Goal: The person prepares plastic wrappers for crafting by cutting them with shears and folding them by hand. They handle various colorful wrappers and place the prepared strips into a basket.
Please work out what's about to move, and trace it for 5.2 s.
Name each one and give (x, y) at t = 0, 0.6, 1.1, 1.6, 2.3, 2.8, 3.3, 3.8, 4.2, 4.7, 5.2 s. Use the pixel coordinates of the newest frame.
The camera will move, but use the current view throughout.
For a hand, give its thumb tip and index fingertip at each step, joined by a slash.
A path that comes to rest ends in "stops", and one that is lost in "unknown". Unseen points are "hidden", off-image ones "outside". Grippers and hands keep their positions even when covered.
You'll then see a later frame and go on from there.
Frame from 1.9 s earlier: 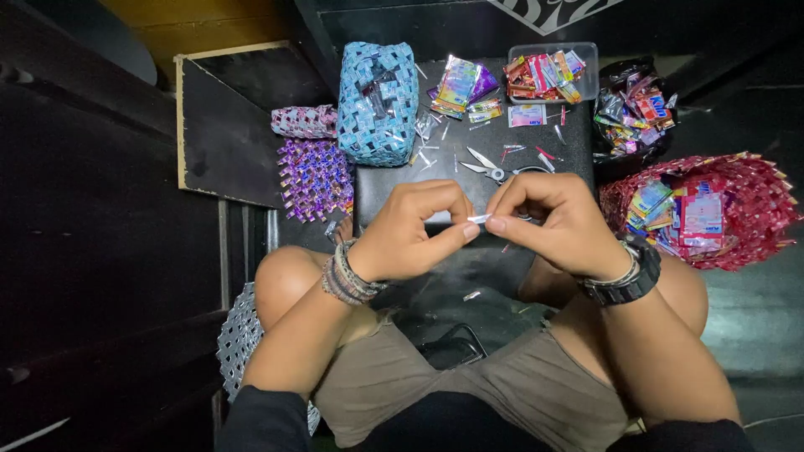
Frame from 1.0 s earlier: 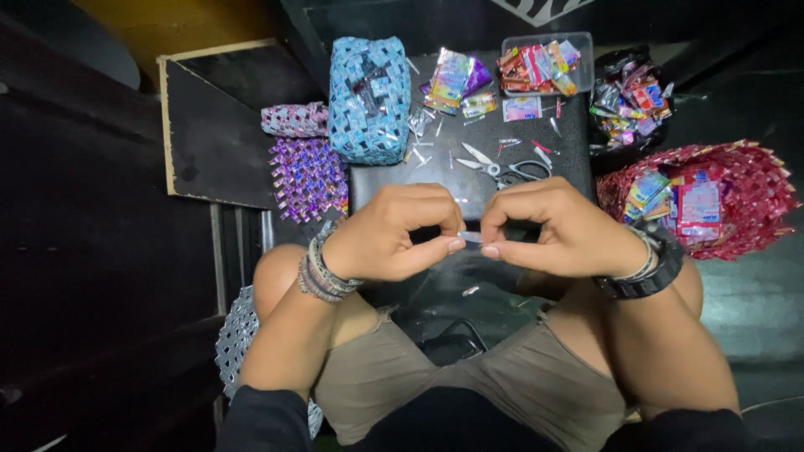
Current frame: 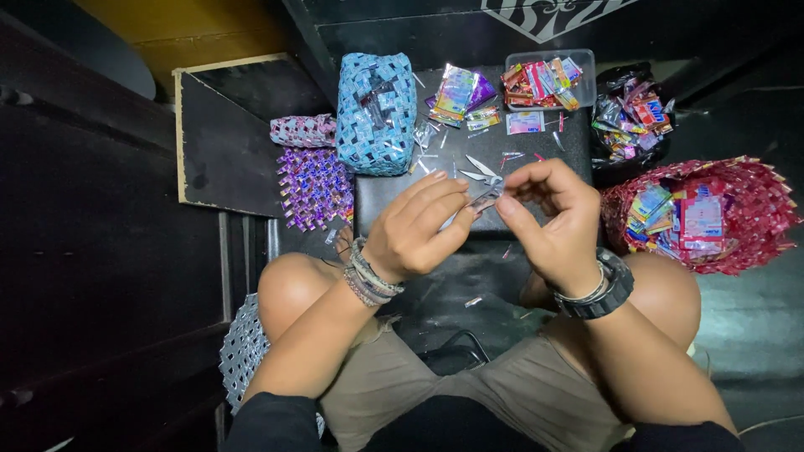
small silvery plastic strip: (485, 198) (492, 194) (493, 182) (501, 180) (507, 184) (510, 195) (506, 199) (509, 201) (505, 191) (506, 179) (497, 165)
left hand: (475, 208)/(473, 212) (486, 204)/(484, 208) (483, 186)/(479, 190) (481, 177)/(485, 183) (499, 184)/(498, 181) (500, 180)/(503, 187) (496, 191)/(500, 198) (504, 186)/(506, 190) (491, 178)/(497, 193) (498, 167)/(501, 167) (471, 162)/(482, 179)
right hand: (500, 197)/(511, 178) (507, 192)/(514, 181) (502, 182)/(515, 178) (512, 174)/(517, 189) (516, 183)/(534, 196) (510, 199)/(534, 210) (515, 201)/(529, 216) (508, 198)/(533, 191) (510, 187)/(536, 183) (520, 171)/(514, 180) (528, 166)/(523, 185)

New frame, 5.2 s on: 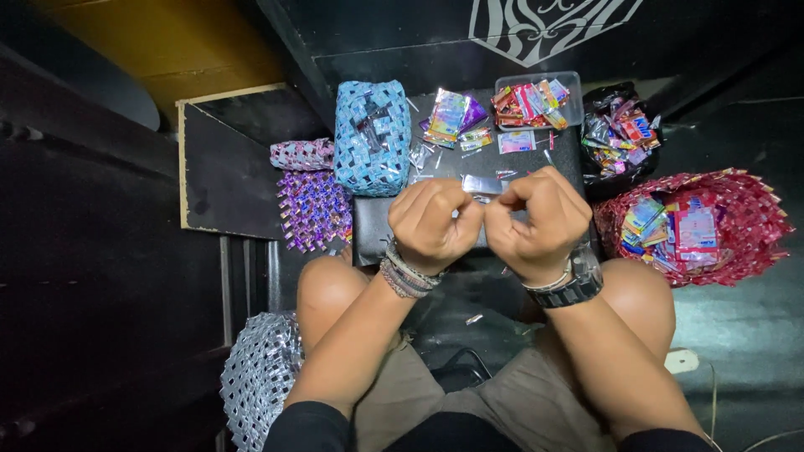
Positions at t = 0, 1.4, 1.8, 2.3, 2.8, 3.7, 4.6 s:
small silvery plastic strip: (482, 186) (477, 203) (485, 194) (484, 182) (494, 184) (490, 178) (498, 182)
left hand: (458, 184)/(469, 200) (464, 202)/(466, 196) (461, 195)/(465, 193) (468, 190)/(471, 193) (480, 208)/(485, 173) (479, 190)/(483, 186) (483, 199)/(485, 195)
right hand: (512, 186)/(508, 204) (493, 197)/(502, 179) (507, 181)/(508, 154) (489, 174)/(490, 185) (521, 156)/(507, 185) (502, 155)/(505, 184) (521, 151)/(503, 170)

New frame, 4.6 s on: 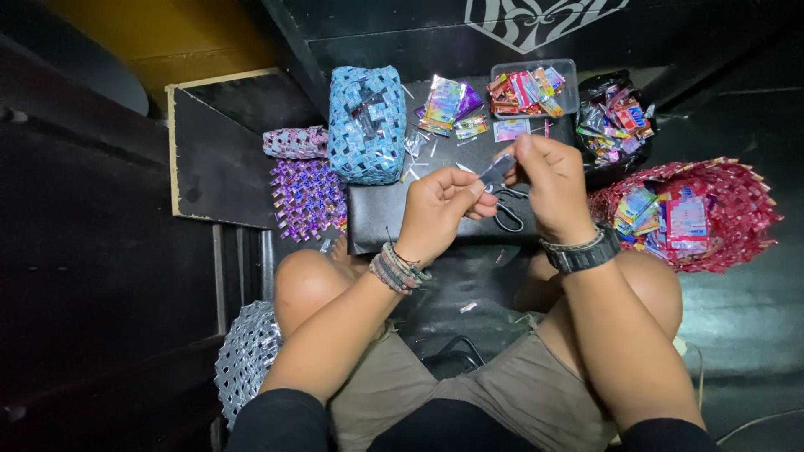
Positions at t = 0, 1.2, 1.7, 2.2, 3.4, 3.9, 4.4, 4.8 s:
small silvery plastic strip: (496, 168) (486, 184) (479, 189) (478, 195) (468, 162) (491, 154) (481, 168) (477, 156)
left hand: (481, 185)/(483, 182) (468, 178)/(472, 174) (469, 186)/(471, 184) (470, 191)/(463, 198) (442, 162)/(447, 164) (438, 151)/(438, 155) (469, 174)/(469, 184) (462, 166)/(466, 178)
right hand: (519, 136)/(501, 157) (513, 170)/(492, 158) (488, 190)/(484, 178) (482, 196)/(487, 193) (524, 143)/(518, 133) (517, 144)/(507, 140) (491, 177)/(489, 151) (498, 145)/(494, 162)

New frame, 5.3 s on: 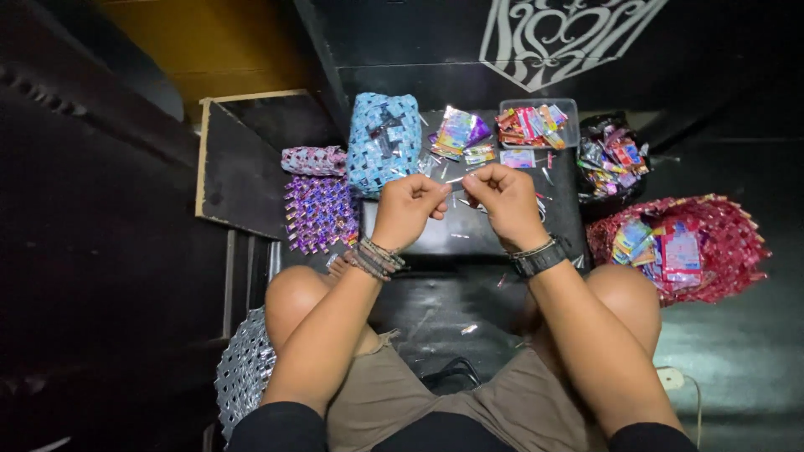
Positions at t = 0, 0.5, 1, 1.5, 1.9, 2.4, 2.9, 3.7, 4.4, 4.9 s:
small silvery plastic strip: (455, 181) (445, 174) (394, 147) hidden hidden hidden hidden hidden hidden hidden
stack of colorful Klin wrappers: (455, 132) (455, 132) (455, 132) (455, 132) (455, 132) (477, 145) (527, 140) (491, 191) (484, 198) (414, 152)
left hand: (446, 188)/(446, 193) (286, 148)/(301, 155) (264, 136)/(282, 140) (310, 119)/(329, 126) (311, 111)/(330, 118) (339, 108)/(355, 117) (436, 143)/(437, 144) (497, 184)/(489, 190) (490, 190)/(479, 197) (405, 148)/(406, 153)
right hand: (464, 179)/(467, 180) (450, 174)/(458, 182) (398, 155)/(406, 159) (453, 189)/(457, 188) (446, 175)/(449, 160) (474, 158)/(465, 157) (540, 156)/(542, 153) (506, 198)/(516, 208) (511, 190)/(507, 186) (505, 234)/(515, 210)

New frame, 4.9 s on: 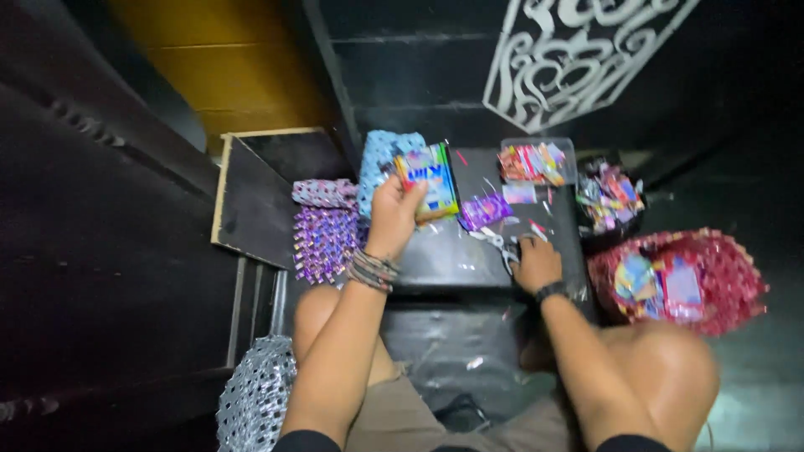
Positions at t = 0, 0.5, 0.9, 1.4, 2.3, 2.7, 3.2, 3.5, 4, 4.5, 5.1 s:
stack of colorful Klin wrappers: (428, 182) (416, 177) (418, 188) (461, 229) (471, 245) (474, 245) (479, 251) (481, 253) (482, 255) (481, 256) (459, 213)
black-handled shears: (504, 246) (499, 244) (529, 225) (544, 246) (543, 247) (545, 246) (545, 247) (545, 249) (541, 250) (538, 249) (551, 198)
left hand: (421, 178)/(421, 183) (413, 175)/(408, 182) (421, 185)/(417, 174) (466, 217)/(463, 224) (477, 230)/(466, 243) (480, 230)/(471, 244) (486, 234)/(475, 249) (487, 232)/(476, 251) (488, 236)/(476, 252) (489, 236)/(471, 253) (456, 207)/(457, 204)
right hand: (511, 264)/(520, 241) (512, 262)/(516, 242) (532, 250)/(529, 221) (553, 284)/(536, 236) (555, 278)/(533, 241) (558, 278)/(535, 241) (557, 279)/(535, 242) (557, 278)/(536, 244) (554, 278)/(534, 246) (549, 279)/(529, 248) (530, 230)/(532, 202)

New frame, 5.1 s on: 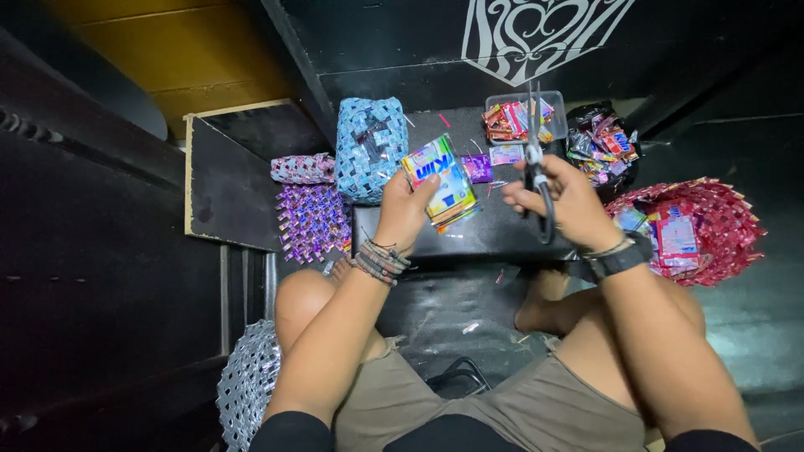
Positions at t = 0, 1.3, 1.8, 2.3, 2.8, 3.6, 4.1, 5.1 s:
stack of colorful Klin wrappers: (440, 182) (476, 179) (432, 149) (416, 146) (433, 153) (433, 153) (432, 152) (442, 158)
black-handled shears: (534, 161) (552, 144) (537, 151) (486, 207) (492, 195) (493, 197) (494, 196) (497, 190)
left hand: (435, 177)/(436, 173) (479, 185)/(465, 191) (434, 160)/(426, 166) (421, 154)/(409, 156) (443, 161)/(426, 164) (436, 161)/(423, 167) (440, 162)/(426, 168) (448, 164)/(437, 172)
right hand: (514, 196)/(515, 166) (509, 178)/(527, 146) (508, 183)/(521, 147) (480, 239)/(480, 204) (488, 225)/(485, 197) (490, 227)/(485, 200) (487, 225)/(485, 198) (489, 222)/(485, 191)

